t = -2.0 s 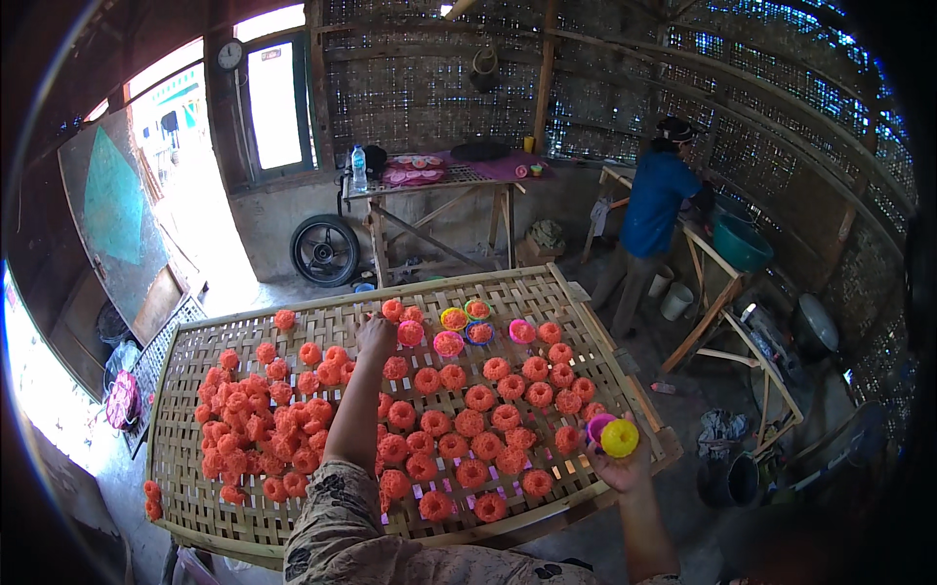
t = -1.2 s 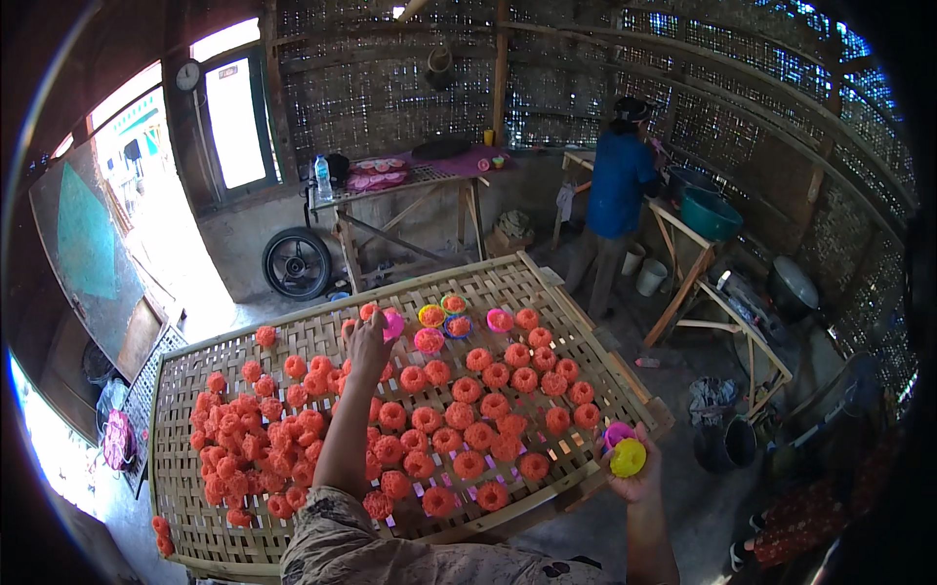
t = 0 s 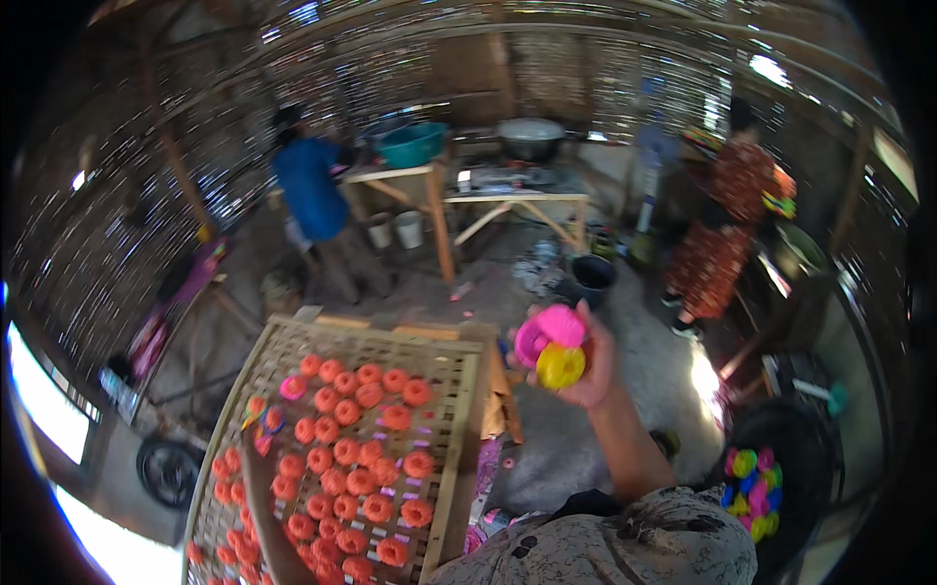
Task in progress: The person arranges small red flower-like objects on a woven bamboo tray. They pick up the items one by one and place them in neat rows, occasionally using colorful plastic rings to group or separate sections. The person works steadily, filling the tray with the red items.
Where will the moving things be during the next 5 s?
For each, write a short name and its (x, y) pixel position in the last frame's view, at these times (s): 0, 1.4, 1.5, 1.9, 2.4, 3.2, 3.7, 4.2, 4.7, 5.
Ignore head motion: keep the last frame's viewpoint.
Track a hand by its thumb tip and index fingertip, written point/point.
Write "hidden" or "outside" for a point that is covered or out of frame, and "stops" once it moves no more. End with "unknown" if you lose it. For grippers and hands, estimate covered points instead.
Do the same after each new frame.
pink plastic mold: (262, 442) (272, 453) (275, 451) (276, 445) (216, 468) (264, 459) (246, 459) (223, 460) (243, 545) (291, 572)
pink plastic mold: (293, 388) (293, 388) (293, 388) (290, 389) (271, 386) (265, 379) (355, 495) stops
yellow plastic mold: (250, 420) (250, 420) (250, 420) (250, 420) (250, 420) (250, 420) (246, 444) (216, 446) (204, 516) (247, 541)
blue plastic mold: (272, 421) (272, 421) (272, 421) (272, 421) (272, 421) (272, 421) (273, 430) (275, 439) (250, 389) hidden
red flower-shaped cracker: (293, 386) (293, 386) (293, 386) (297, 388) (289, 396) (276, 408) hidden hidden hidden hidden
left hand: (279, 442)/(259, 420) (271, 445)/(250, 441) (266, 444)/(245, 441) (289, 444)/(261, 431) (197, 466)/(209, 456) (258, 438)/(255, 447) (261, 450)/(243, 444) (238, 452)/(218, 452) (212, 537)/(218, 519) (258, 568)/(261, 544)
right hand: (588, 306)/(539, 316) (490, 346)/(487, 329) (447, 364)/(441, 348) (312, 399)/(295, 389) (285, 402)/(273, 384) (263, 364)/(265, 373) (292, 442)/(270, 432) (291, 445)/(266, 430) (243, 388)/(244, 386) (266, 411)/(252, 404)

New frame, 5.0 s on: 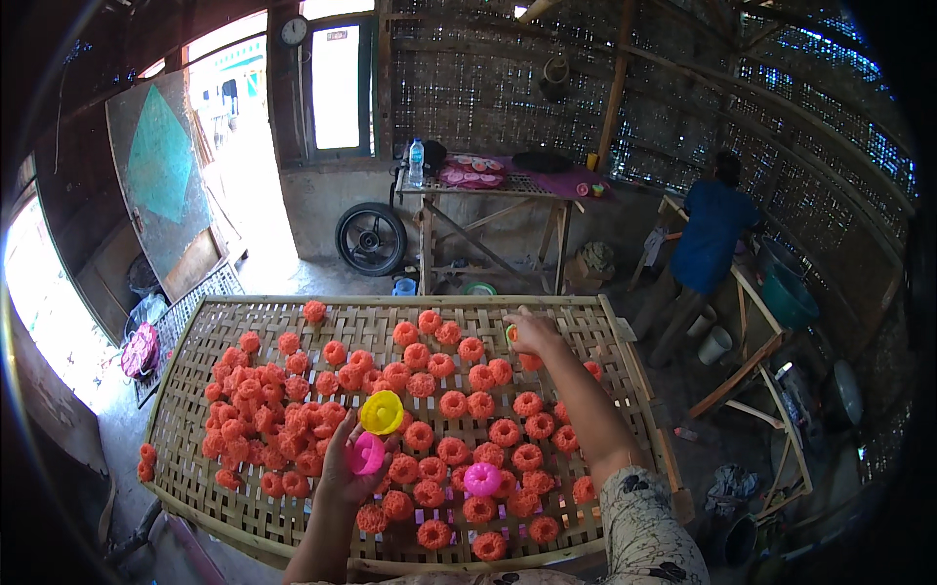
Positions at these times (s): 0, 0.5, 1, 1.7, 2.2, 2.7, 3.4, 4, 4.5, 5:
pink plastic mold: (365, 453) (369, 477) (370, 480) (361, 496) (363, 525) (406, 529) (393, 538) (414, 566) (445, 576) outside
pink plastic mold: (482, 478) (482, 478) (482, 478) (482, 478) (482, 478) (482, 478) (475, 471) (463, 565) outside hidden
yellow plastic mold: (382, 412) (379, 438) (377, 445) (362, 465) (369, 494) (420, 506) (414, 528) (443, 576) outside outside
green plastic mold: (512, 335) (545, 348) (561, 338) (530, 332) (508, 395) (490, 485) (489, 466) (482, 572) outside hidden
red flower-shaped cracker: (514, 335) (534, 357) (534, 356) hidden hidden hidden hidden hidden hidden hidden
left hand: (347, 411)/(378, 407) (349, 435)/(382, 434) (350, 437)/(384, 434) (339, 458)/(372, 454) (344, 489)/(375, 485) (415, 501)/(428, 485) (403, 515)/(418, 502) (439, 566)/(455, 536) (473, 545)/(499, 560) outside
right hand: (516, 340)/(514, 322) (549, 358)/(562, 344) (548, 346)/(565, 338) (534, 329)/(545, 320) (504, 408)/(497, 372) (491, 504)/(482, 466) (480, 489)/(496, 455) outside/(472, 547) outside unknown

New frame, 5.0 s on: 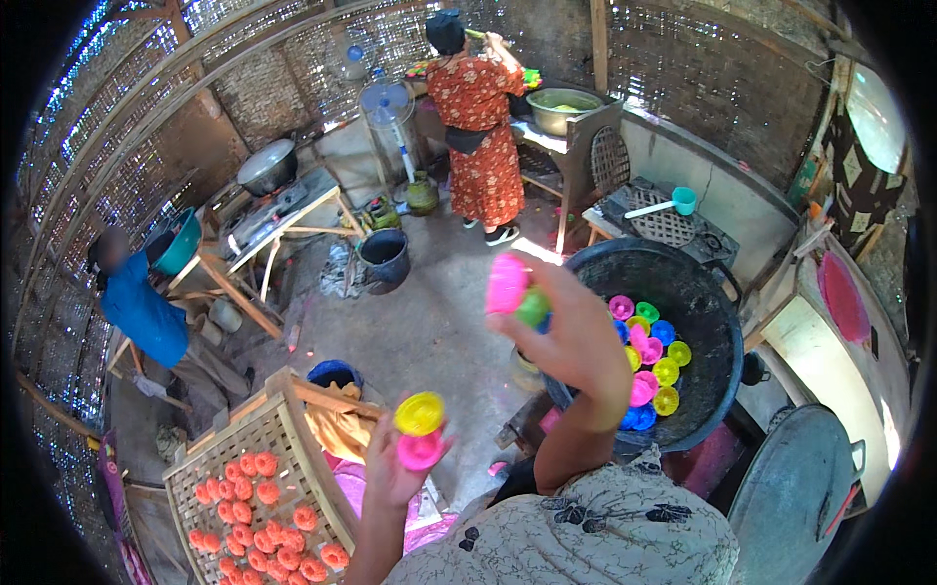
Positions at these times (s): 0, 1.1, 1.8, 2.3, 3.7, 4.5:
left hand: (386, 419)/(412, 398) (384, 557)/(372, 535) outside/(411, 584) outside outside unknown
right hand: (498, 325)/(519, 260) (314, 480)/(294, 468) outside outside outside unknown

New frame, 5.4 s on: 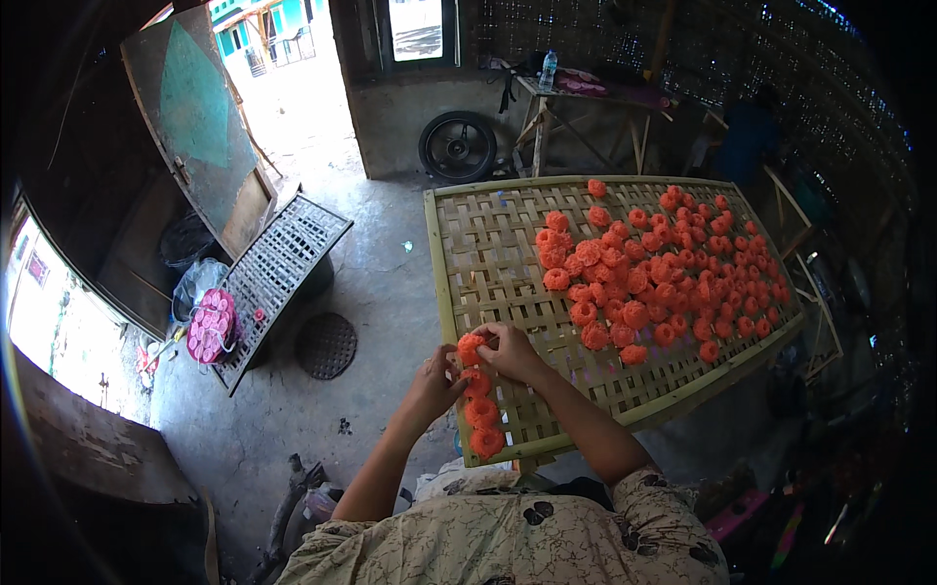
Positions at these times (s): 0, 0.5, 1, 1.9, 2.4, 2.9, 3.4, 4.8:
red flower-shaped cracker: hidden (557, 279) (557, 279) (558, 269) (476, 294) (464, 333) stops
red flower-shaped cracker: (594, 336) (594, 336) (590, 336) (634, 312) (645, 335) (491, 298) (461, 303) (461, 312)
red flower-shaped cracker: hidden hidden hidden hidden (556, 279) (556, 279) (556, 279) (516, 275)
left hand: (468, 380)/(457, 356) (464, 376)/(451, 357) (568, 325)/(574, 308) (569, 301)/(581, 285) (469, 305)/(480, 288) (451, 344)/(466, 330) (453, 339)/(455, 311) (480, 284)/(476, 268)
right hand: (477, 349)/(478, 339) (475, 353)/(478, 340) (597, 350)/(591, 331) (642, 316)/(639, 301) (652, 337)/(648, 320) (495, 298)/(493, 284) (467, 301)/(472, 287) (522, 271)/(530, 262)

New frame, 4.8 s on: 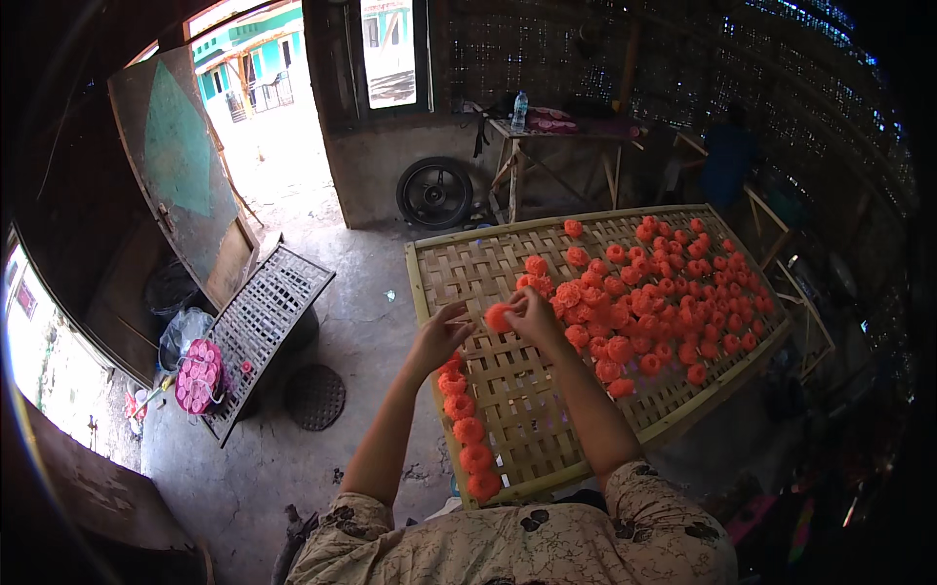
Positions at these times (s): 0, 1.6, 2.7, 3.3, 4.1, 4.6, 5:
red flower-shaped cracker: (499, 317) (446, 330) stops
red flower-shaped cracker: (568, 350) (568, 350) (521, 353) (515, 470) stops
red flower-shaped cracker: (621, 388) (621, 388) (571, 367) (542, 460) stops
red flower-shaped cracker: hidden hidden hidden (569, 349) (569, 349) (566, 353) (511, 440)
red flower-shaped cracker: hidden hidden hidden (620, 382) (620, 382) (615, 383) (536, 428)
left hand: (465, 328)/(460, 313) (434, 316)/(426, 308) (510, 343)/(516, 340) (514, 473)/(516, 453) (533, 419)/(533, 403) (560, 359)/(555, 339) (502, 436)/(507, 418)
right hand: (506, 313)/(513, 303) (443, 305)/(448, 304) (578, 363)/(572, 353) (543, 459)/(547, 439) (590, 417)/(593, 408) (621, 391)/(615, 374) (544, 426)/(540, 406)

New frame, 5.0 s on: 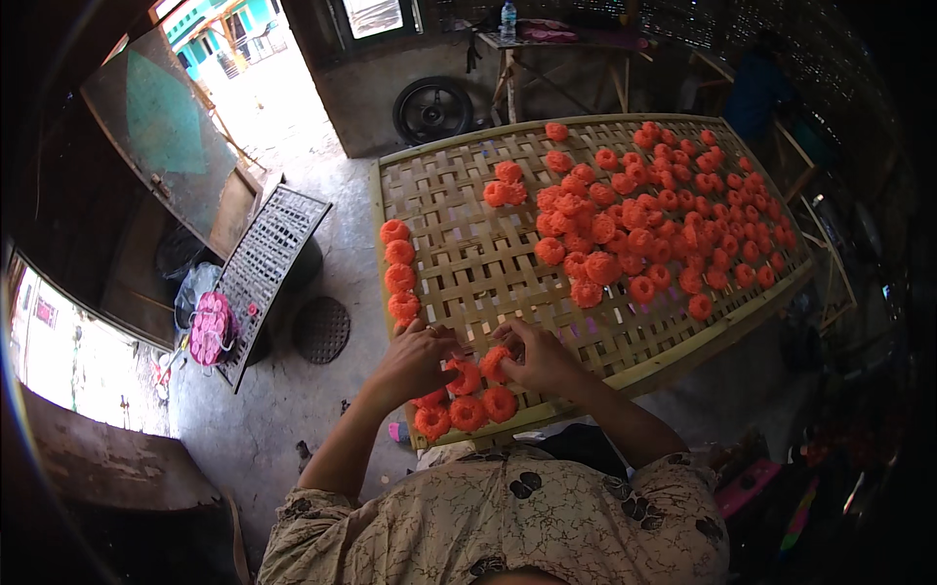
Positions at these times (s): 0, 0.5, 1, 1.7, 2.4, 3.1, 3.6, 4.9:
red flower-shaped cracker: (549, 250) (549, 250) (549, 250) (544, 254) (450, 348) (450, 351) (449, 351) hidden
red flower-shaped cracker: hidden hidden hidden (605, 266) (486, 331) (479, 344) stops
red flower-shaped cracker: (586, 292) (586, 292) (586, 292) (586, 292) (586, 292) (586, 292) (586, 292) (611, 279)
left hand: (455, 372)/(463, 351) (451, 381)/(455, 366) (454, 381)/(464, 354) (540, 257)/(531, 242) (443, 344)/(447, 329) (437, 342)/(433, 342) (446, 345)/(442, 332) (568, 267)/(559, 250)
right hand: (505, 362)/(503, 338) (495, 368)/(495, 353) (495, 372)/(495, 353) (598, 269)/(616, 249) (490, 327)/(488, 315) (494, 342)/(496, 329) (490, 340)/(491, 327) (619, 273)/(620, 275)

